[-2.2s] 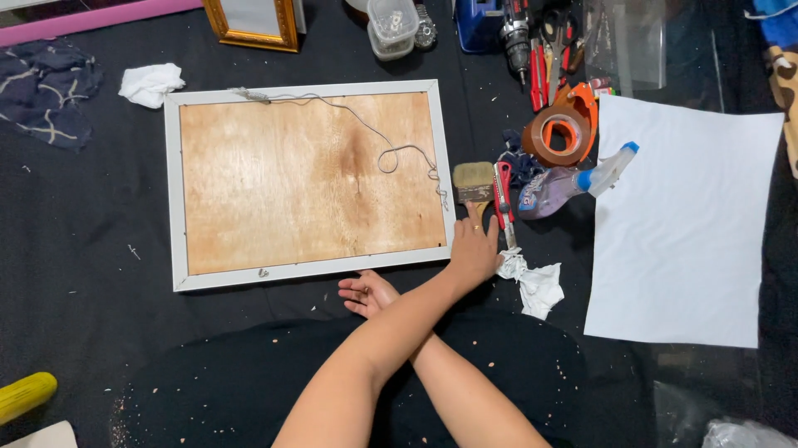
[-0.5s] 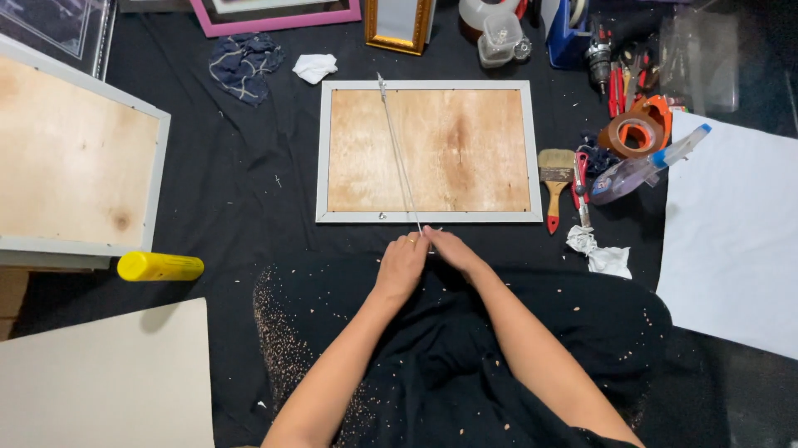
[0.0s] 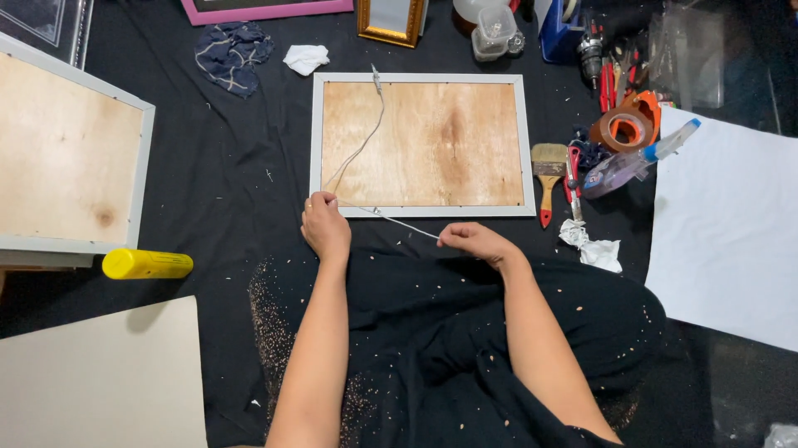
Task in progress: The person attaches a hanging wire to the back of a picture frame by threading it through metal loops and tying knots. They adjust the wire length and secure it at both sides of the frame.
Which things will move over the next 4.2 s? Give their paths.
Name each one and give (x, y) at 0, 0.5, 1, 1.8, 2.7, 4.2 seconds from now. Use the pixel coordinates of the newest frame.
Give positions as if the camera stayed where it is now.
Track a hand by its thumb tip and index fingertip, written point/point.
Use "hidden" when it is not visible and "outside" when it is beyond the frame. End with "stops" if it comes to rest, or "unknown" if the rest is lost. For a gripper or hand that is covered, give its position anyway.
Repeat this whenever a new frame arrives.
grey hanging wire: (339, 174) (359, 172) (365, 174) (375, 185) (377, 189) (402, 236)
white picture frame with plywood back: (421, 144) (421, 144) (421, 144) (431, 151) (432, 151) (439, 161)
left hand: (333, 201)/(332, 201) (372, 196)/(368, 181) (376, 215)/(375, 213) (393, 221)/(391, 223) (392, 227)/(395, 224) (385, 238)/(389, 229)
right hand: (439, 237)/(440, 244) (444, 216)/(443, 215) (437, 216)/(437, 216) (434, 230)/(437, 221) (401, 227)/(404, 225) (422, 268)/(421, 261)

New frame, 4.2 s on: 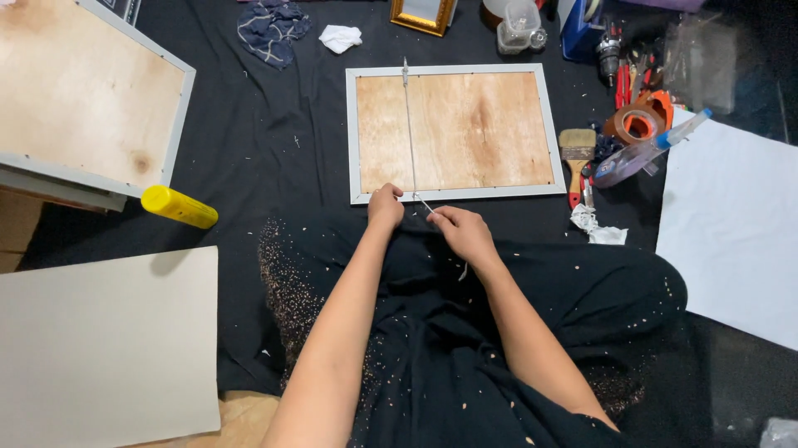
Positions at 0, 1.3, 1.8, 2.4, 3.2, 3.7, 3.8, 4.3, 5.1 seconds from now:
grey hanging wire: (414, 187) (410, 170) (408, 157) (409, 159) stops
left hand: (395, 204)/(400, 195) (415, 189)/(414, 189) (416, 167)/(407, 169) (408, 165)/(413, 167) (409, 167)/(409, 170) (417, 172)/(416, 176) stops
right hand: (431, 216)/(430, 213) (425, 183)/(419, 174) (428, 185)/(429, 183) (413, 163)/(416, 158) (415, 157)/(418, 158) (413, 168)/(416, 168) stops

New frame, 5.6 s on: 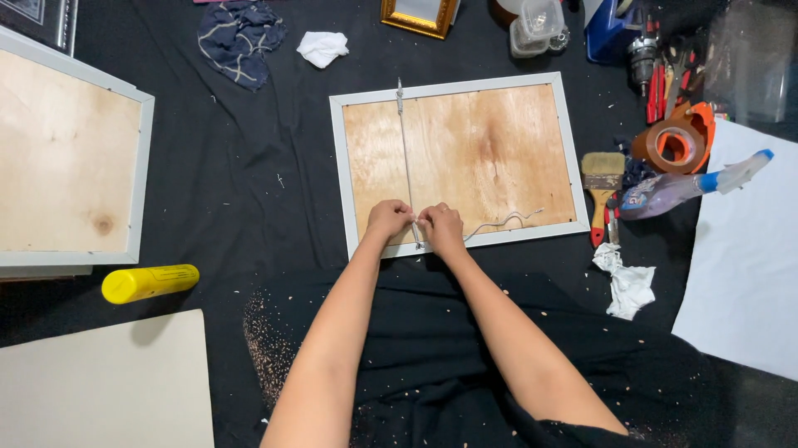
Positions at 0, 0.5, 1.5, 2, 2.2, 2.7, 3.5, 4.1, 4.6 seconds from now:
right hand: (420, 220)/(422, 220) (420, 209)/(422, 208) (417, 208)/(419, 207) (413, 223)/(416, 222) (412, 224)/(414, 221) (413, 226)/(415, 223) (412, 224)/(413, 224) (407, 233)/(413, 230) (417, 227)/(417, 229)

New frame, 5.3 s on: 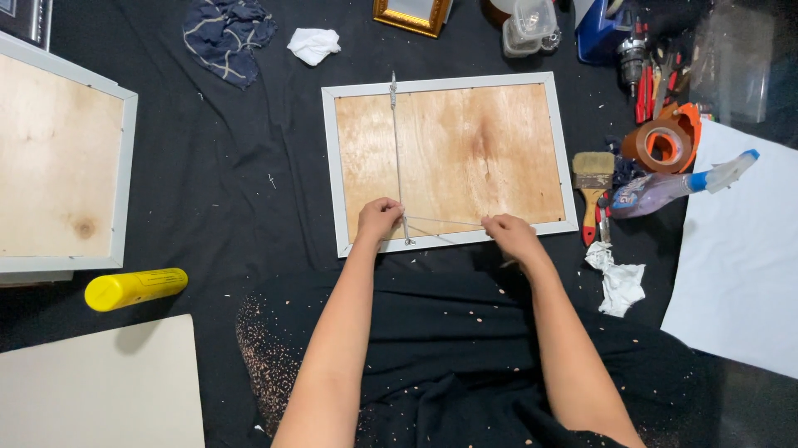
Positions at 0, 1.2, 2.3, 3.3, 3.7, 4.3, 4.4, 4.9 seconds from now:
right hand: (482, 220)/(485, 233) (409, 228)/(413, 229) (409, 218)/(411, 220) (399, 224)/(403, 225) (401, 225)/(404, 226) (408, 227)/(412, 230) stops

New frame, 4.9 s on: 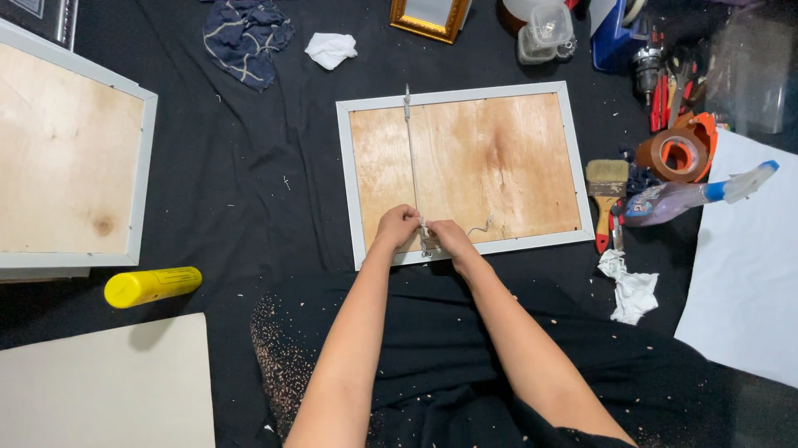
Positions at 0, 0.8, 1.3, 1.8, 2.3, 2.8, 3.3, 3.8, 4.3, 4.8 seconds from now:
right hand: (426, 225)/(426, 233) (440, 225)/(445, 238) (477, 214)/(476, 203) (424, 223)/(427, 224) (423, 224)/(427, 225) (424, 223)/(421, 223) (415, 237)/(418, 230) (410, 235)/(420, 235) (421, 231)/(430, 229) (421, 229)/(427, 237)

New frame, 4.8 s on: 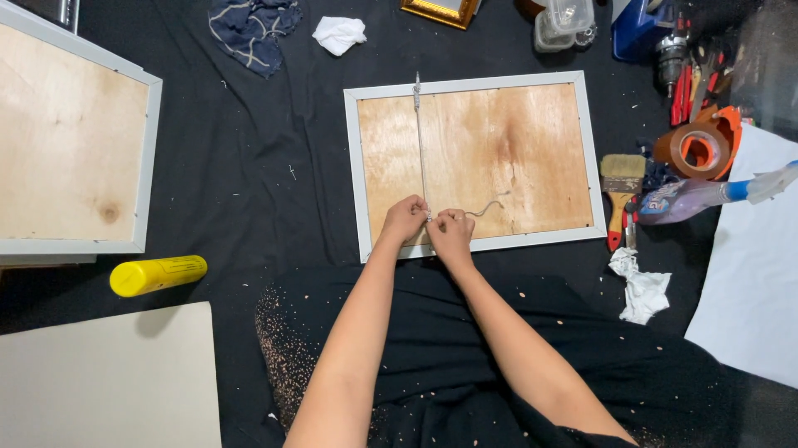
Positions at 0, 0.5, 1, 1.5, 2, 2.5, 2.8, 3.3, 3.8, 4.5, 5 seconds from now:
right hand: (429, 223)/(435, 231) (478, 221)/(482, 237) (434, 226)/(437, 216) (432, 219)/(441, 217) (433, 219)/(435, 221) (432, 216)/(433, 221) (430, 225)/(424, 225) (425, 226)/(428, 227) (428, 228)/(435, 229) (438, 222)/(436, 228) (482, 224)/(483, 233)

